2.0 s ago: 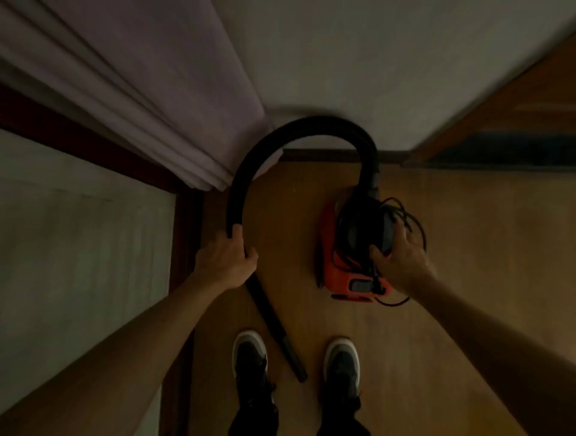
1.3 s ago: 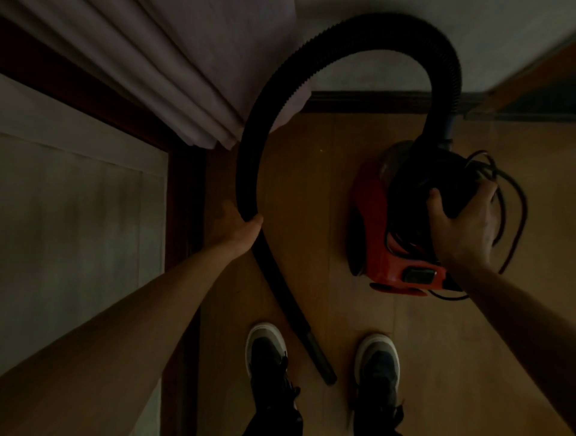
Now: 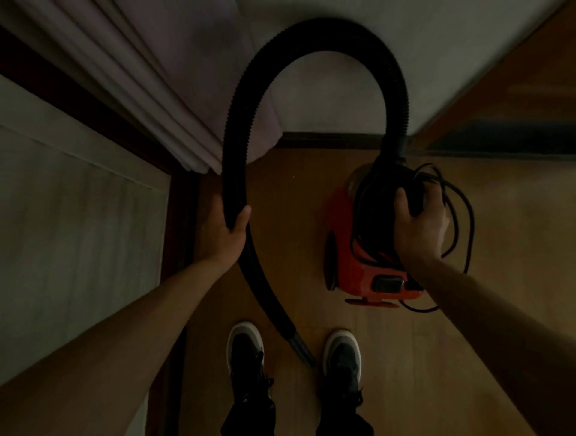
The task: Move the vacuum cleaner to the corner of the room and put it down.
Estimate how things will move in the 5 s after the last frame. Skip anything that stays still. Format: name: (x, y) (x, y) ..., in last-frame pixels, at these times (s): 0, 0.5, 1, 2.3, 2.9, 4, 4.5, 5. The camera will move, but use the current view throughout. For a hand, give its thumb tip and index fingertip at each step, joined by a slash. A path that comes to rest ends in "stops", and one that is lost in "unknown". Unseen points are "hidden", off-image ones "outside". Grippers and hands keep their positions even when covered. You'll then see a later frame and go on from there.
red canister vacuum cleaner: (378, 236) (543, 245) hidden hidden hidden hidden hidden hidden
black ribbed suction hose: (235, 202) (268, 148) hidden hidden hidden hidden hidden hidden
black power plug with cord: (414, 282) outside hidden hidden hidden hidden hidden hidden
left hand: (248, 203)/(234, 190) (293, 146)/(272, 128) unknown
right hand: (405, 188)/(414, 184) outside unknown

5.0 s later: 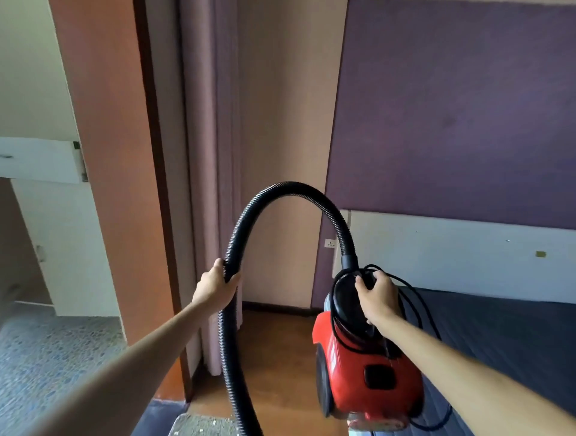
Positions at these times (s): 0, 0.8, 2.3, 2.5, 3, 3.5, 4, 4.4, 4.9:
red canister vacuum cleaner: (367, 352) (353, 283) (292, 298) (290, 308) (287, 335) (283, 353) (281, 358) stops
black ribbed suction hose: (231, 268) (265, 230) (265, 228) (267, 234) (264, 288) (258, 331) (255, 345) (253, 344) (252, 340)
black power plug with cord: (392, 349) (368, 276) hidden hidden hidden hidden hidden (293, 348) (294, 349)
left hand: (239, 272)/(228, 269) (271, 231)/(263, 232) (253, 288)/(247, 291) (254, 306)/(248, 309) (259, 350)/(254, 353) (257, 373)/(252, 378) (256, 377)/(251, 384) (250, 388)/(242, 393) (248, 392)/(248, 400)
right hand: (357, 276)/(365, 280) (347, 231)/(353, 235) (282, 272)/(284, 271) (277, 283)/(279, 284) (274, 314)/(274, 314) (272, 335)/(273, 334) (271, 341)/(272, 340) stops

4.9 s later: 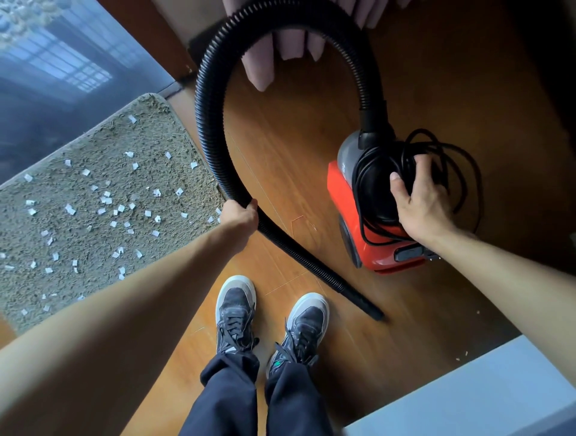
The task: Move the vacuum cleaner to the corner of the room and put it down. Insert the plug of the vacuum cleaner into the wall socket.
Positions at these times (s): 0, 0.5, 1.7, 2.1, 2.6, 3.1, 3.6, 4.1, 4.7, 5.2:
black ribbed suction hose: (234, 191) (272, 224) stops
black power plug with cord: (428, 252) (442, 250) (442, 250) (442, 250) (442, 250) (442, 250) (442, 250) (442, 250) outside hidden
left hand: (252, 199)/(246, 207) (243, 151)/(200, 147) unknown
right hand: (394, 174)/(408, 162) (416, 134)/(446, 99) unknown

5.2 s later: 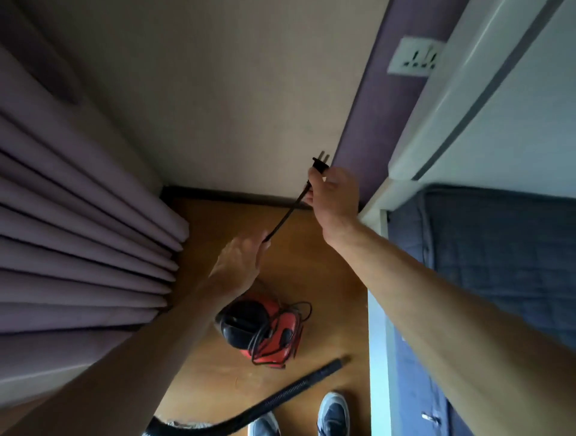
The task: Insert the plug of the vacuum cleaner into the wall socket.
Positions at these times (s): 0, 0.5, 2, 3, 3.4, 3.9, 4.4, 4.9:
black power plug with cord: (320, 165) hidden outside (412, 69) (412, 69) (410, 71) (408, 67) (415, 61)
left hand: (266, 239)/(264, 245) outside (452, 13)/(454, 5) (392, 163)/(393, 160) (395, 163)/(399, 159) (400, 160)/(400, 157) (390, 152)/(386, 148) (315, 76)/(283, 46)

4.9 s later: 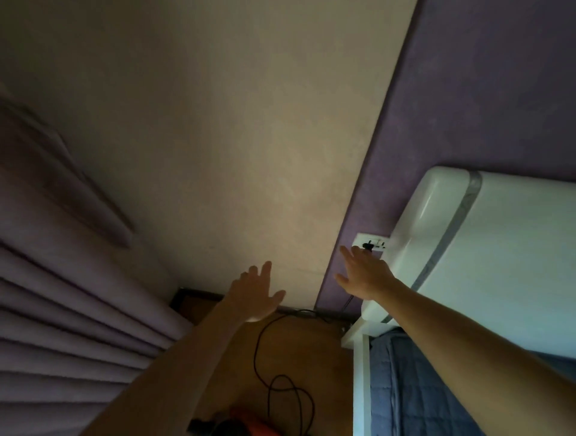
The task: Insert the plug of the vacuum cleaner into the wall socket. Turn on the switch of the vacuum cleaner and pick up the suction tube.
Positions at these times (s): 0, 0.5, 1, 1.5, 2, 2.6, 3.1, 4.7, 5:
left hand: (284, 287)/(267, 257) (179, 327)/(162, 284) (168, 432)/(154, 379) outside outside outside outside outside outside
right hand: (333, 272)/(342, 247) (300, 329)/(313, 281) outside/(298, 406) outside outside outside outside outside outside

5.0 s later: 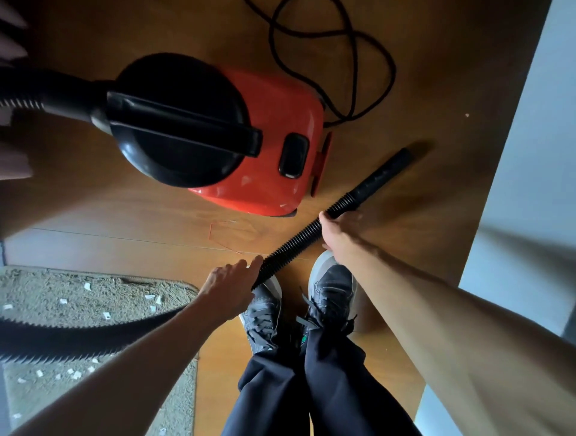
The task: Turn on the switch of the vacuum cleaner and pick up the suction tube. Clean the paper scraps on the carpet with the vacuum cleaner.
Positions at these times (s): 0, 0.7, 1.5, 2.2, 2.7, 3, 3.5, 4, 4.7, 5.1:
black ribbed suction hose: (167, 322) (119, 360) outside outside outside outside outside outside outside outside
left hand: (255, 285)/(260, 251) (242, 321)/(261, 274) (243, 368)/(194, 299) outside outside outside outside outside outside outside
right hand: (324, 209)/(335, 225) (327, 206)/(355, 215) outside unknown

